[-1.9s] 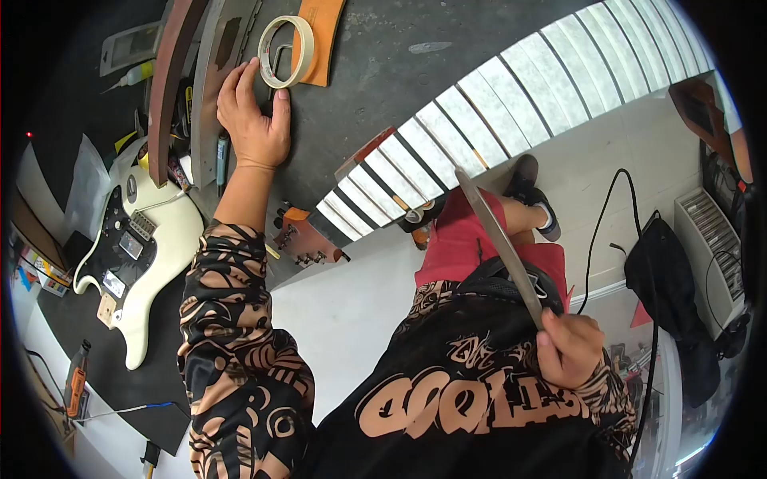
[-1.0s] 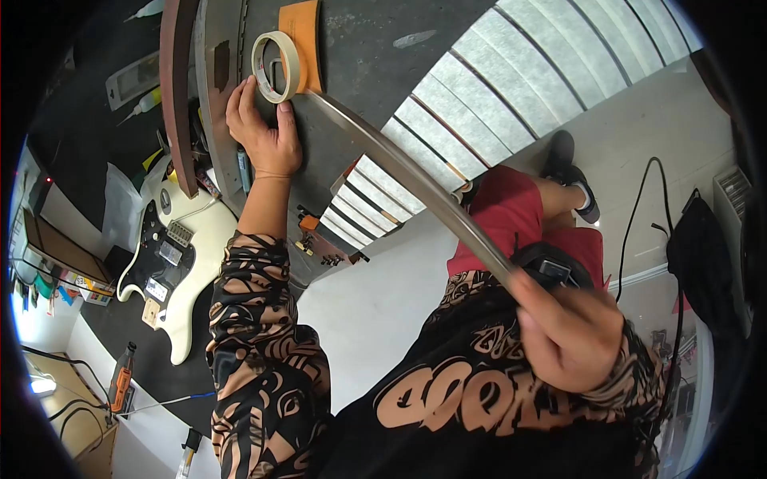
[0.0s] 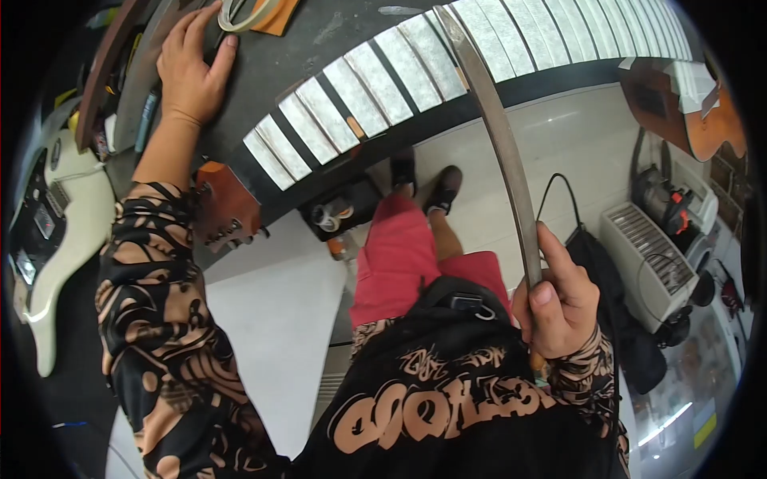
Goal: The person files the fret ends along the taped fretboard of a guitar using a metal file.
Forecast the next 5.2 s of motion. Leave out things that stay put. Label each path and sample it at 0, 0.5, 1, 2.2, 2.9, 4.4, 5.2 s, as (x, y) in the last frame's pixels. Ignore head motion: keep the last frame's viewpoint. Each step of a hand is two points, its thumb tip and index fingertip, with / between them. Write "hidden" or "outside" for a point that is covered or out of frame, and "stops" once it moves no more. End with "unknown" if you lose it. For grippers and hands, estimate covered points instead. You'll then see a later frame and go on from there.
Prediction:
long metal file: (508, 162) (499, 185) (451, 129) (512, 160) (459, 155) (484, 165) (522, 167)
left hand: (229, 36)/(219, 2) (222, 46)/(206, 11) (230, 50)/(213, 13) (222, 46)/(206, 10) unknown
right hand: (538, 290)/(530, 216) (507, 300)/(509, 249) (482, 248)/(479, 179) (508, 292)/(518, 241) (483, 267)/(479, 207) (500, 289)/(504, 240) (519, 299)/(528, 256)

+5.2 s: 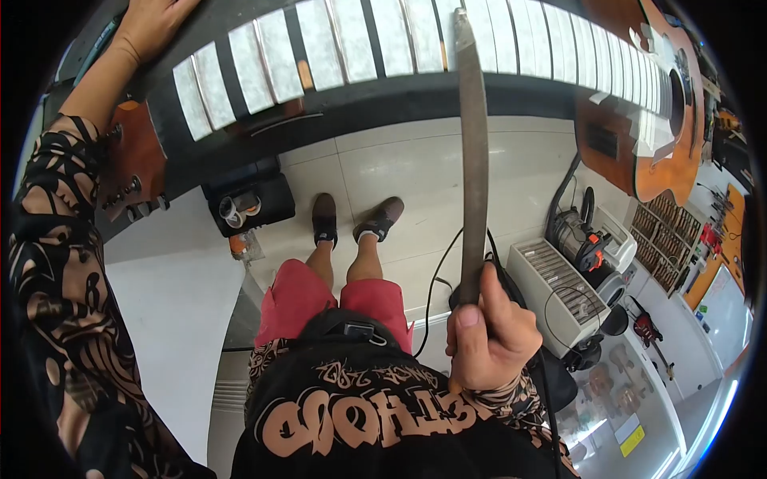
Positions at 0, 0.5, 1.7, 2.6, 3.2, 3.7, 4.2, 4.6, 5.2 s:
long metal file: (475, 168) (434, 192) (461, 84) (429, 84) (415, 37) (413, 56) (417, 45) (440, 177) (439, 156)
right hand: (455, 307)/(472, 259) (442, 320)/(445, 279) (451, 184)/(465, 112) (432, 196)/(445, 120) (428, 160)/(433, 68) (429, 142)/(438, 60) (435, 170)/(432, 86) (439, 302)/(448, 264) (442, 273)/(448, 224)

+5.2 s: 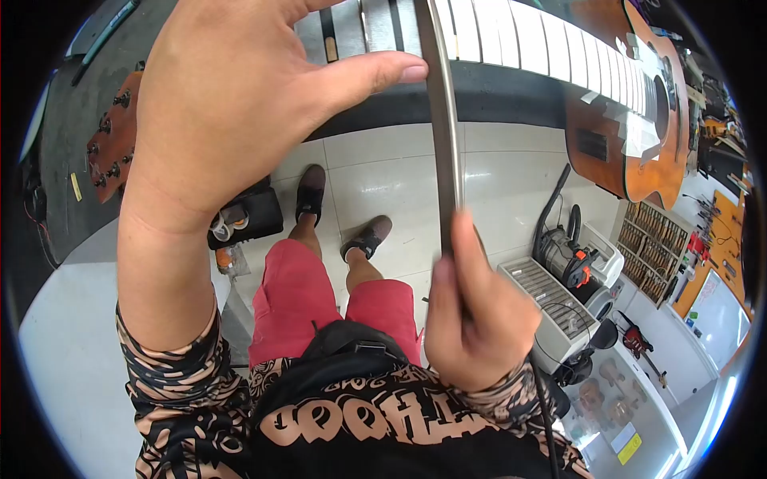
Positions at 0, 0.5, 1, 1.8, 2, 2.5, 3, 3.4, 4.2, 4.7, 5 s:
long metal file: (447, 144) (446, 135) (493, 166) (443, 77) (455, 136) (460, 145) (458, 133) (463, 56) (452, 175) (446, 115) (446, 95)
left hand: (433, 71)/outside (432, 74)/outside (427, 69)/outside (432, 69)/outside (423, 64)/outside (419, 63)/outside (427, 66)/outside (429, 63)/outside (436, 73)/outside (400, 61)/outside (399, 64)/outside
right hand: (448, 265)/(457, 207) (442, 245)/(455, 187) (481, 290)/(495, 243) (465, 137)/(467, 82) (452, 243)/(462, 198) (464, 246)/(471, 198) (449, 243)/(462, 196) (471, 80)/(484, 34) (459, 297)/(464, 258) (446, 227)/(457, 175) (445, 203)/(458, 145)

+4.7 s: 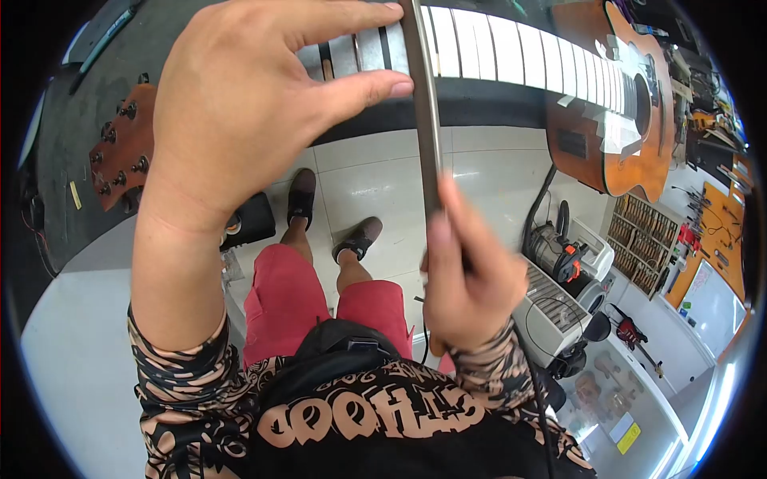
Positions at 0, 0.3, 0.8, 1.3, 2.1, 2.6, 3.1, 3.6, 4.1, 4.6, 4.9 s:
long metal file: (428, 126) (427, 107) (434, 131) (491, 156) (425, 101) (453, 162) (472, 179) (444, 143) (461, 163) (472, 179) (481, 196)
left hand: (384, 80)/(398, 11) (384, 83)/(404, 12) (395, 88)/(410, 15) (407, 92)/(377, 10) (381, 68)/(344, 9) (372, 70)/(334, 18) (395, 59)/(357, 12) (390, 56)/(350, 18) (373, 76)/(324, 40) (367, 77)/(304, 62) (367, 84)/(313, 59)
right hand: (430, 227)/(438, 180) (428, 206)/(438, 154) (433, 246)/(444, 200) (472, 270)/(485, 229) (424, 146)/(452, 104) (439, 240)/(453, 198) (452, 289)/(478, 244) (440, 217)/(456, 176) (449, 262)/(464, 223) (458, 280)/(474, 240) (452, 315)/(462, 286)

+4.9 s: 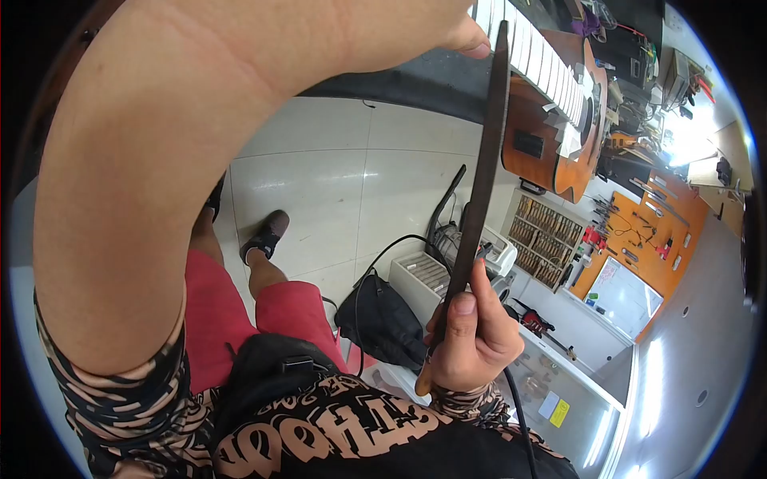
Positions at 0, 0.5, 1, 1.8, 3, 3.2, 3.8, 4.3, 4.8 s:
long metal file: (485, 174) (495, 91) (492, 95) (526, 109) (463, 122) (477, 77) (501, 76) (421, 168) (444, 114)
left hand: (492, 35)/outside (493, 31)/outside (497, 21)/outside (496, 32)/outside (498, 52)/outside (487, 61)/outside (459, 47)/outside (449, 46)/(496, 1) (456, 49)/(500, 2)
right hand: (448, 294)/(463, 262) (488, 141)/(499, 102) (481, 153)/(494, 116) (520, 162)/(524, 126) (442, 242)/(481, 189) (464, 175)/(491, 117) (492, 146)/(510, 101) (423, 298)/(451, 258) (448, 226)/(464, 180)

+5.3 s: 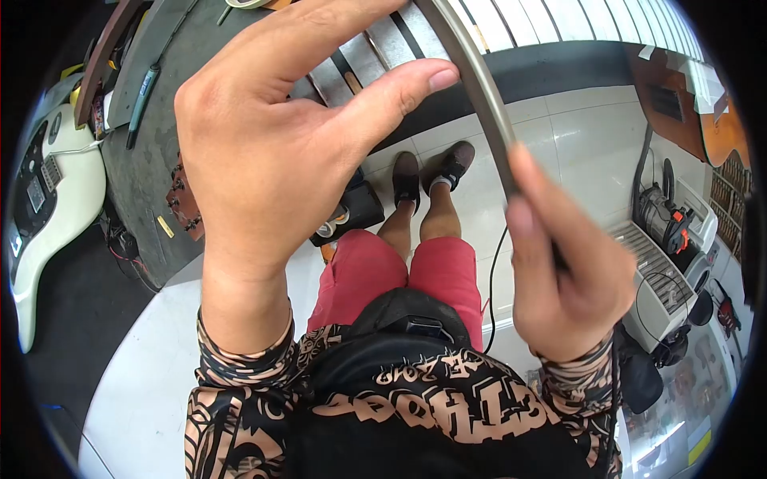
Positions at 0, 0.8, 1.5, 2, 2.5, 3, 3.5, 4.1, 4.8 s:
long metal file: (488, 105) (498, 148) (438, 24) (537, 160) (507, 175) (466, 80) (490, 129) (468, 84) (517, 168)
left hand: (425, 86)/outside (432, 79)/outside (428, 72)/outside (433, 77)/outside (444, 75)/outside (437, 73)/outside (435, 71)/outside (437, 73)/outside (441, 75)/outside
right hand: (519, 210)/(509, 152) (521, 289)/(531, 253) (484, 88)/(467, 28) (532, 305)/(549, 273) (521, 317)/(535, 291) (490, 150)/(480, 93) (513, 212)/(509, 167) (495, 150)/(487, 95) (523, 308)/(535, 283)

